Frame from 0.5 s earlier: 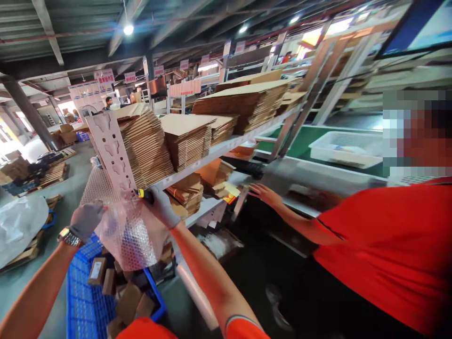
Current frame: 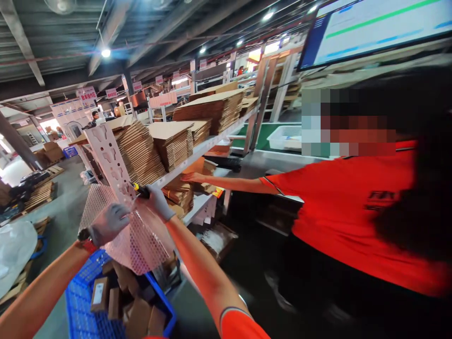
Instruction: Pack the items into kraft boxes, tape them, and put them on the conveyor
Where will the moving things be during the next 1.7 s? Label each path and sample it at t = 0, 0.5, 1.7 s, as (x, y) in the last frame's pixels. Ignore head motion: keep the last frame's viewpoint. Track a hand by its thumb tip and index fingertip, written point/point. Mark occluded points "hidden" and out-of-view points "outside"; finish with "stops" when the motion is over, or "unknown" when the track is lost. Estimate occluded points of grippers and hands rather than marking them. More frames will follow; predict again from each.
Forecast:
yellow and black utility knife: (141, 191) (162, 222) (166, 264)
bubble wrap sheet: (133, 235) (123, 241) (132, 233)
left hand: (125, 216)/(125, 216) (136, 199)/(138, 197) (133, 199)/(140, 198)
right hand: (139, 199)/(143, 197) (154, 226)/(155, 223) (159, 271)/(159, 259)

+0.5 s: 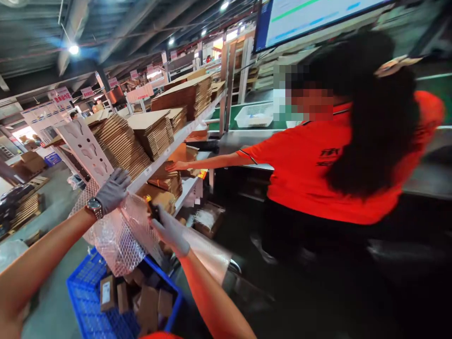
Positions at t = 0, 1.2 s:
yellow and black utility knife: (153, 209) (164, 248)
bubble wrap sheet: (119, 235) (127, 226)
right hand: (147, 214)/(148, 211) (159, 256)/(158, 245)

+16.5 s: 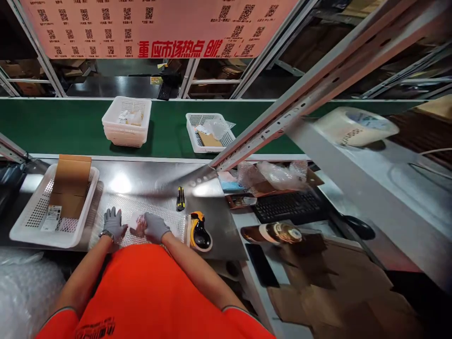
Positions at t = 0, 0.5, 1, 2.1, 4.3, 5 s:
bubble wrap sheet: (140, 220) (144, 223) (159, 225) (155, 227) (151, 231) (154, 231)
yellow and black tape dispenser: (200, 233) (200, 233) (200, 233) (200, 233) (153, 216) (189, 223)
left hand: (126, 225)/(119, 211) (115, 214)/(112, 218) (150, 232)/(152, 234) (150, 232)/(153, 230) (151, 220)/(149, 215) (152, 222)/(147, 209)
right hand: (145, 230)/(146, 222) (150, 232)/(150, 222) (150, 229)/(150, 221) (150, 234)/(146, 231) (157, 214)/(153, 210) unknown

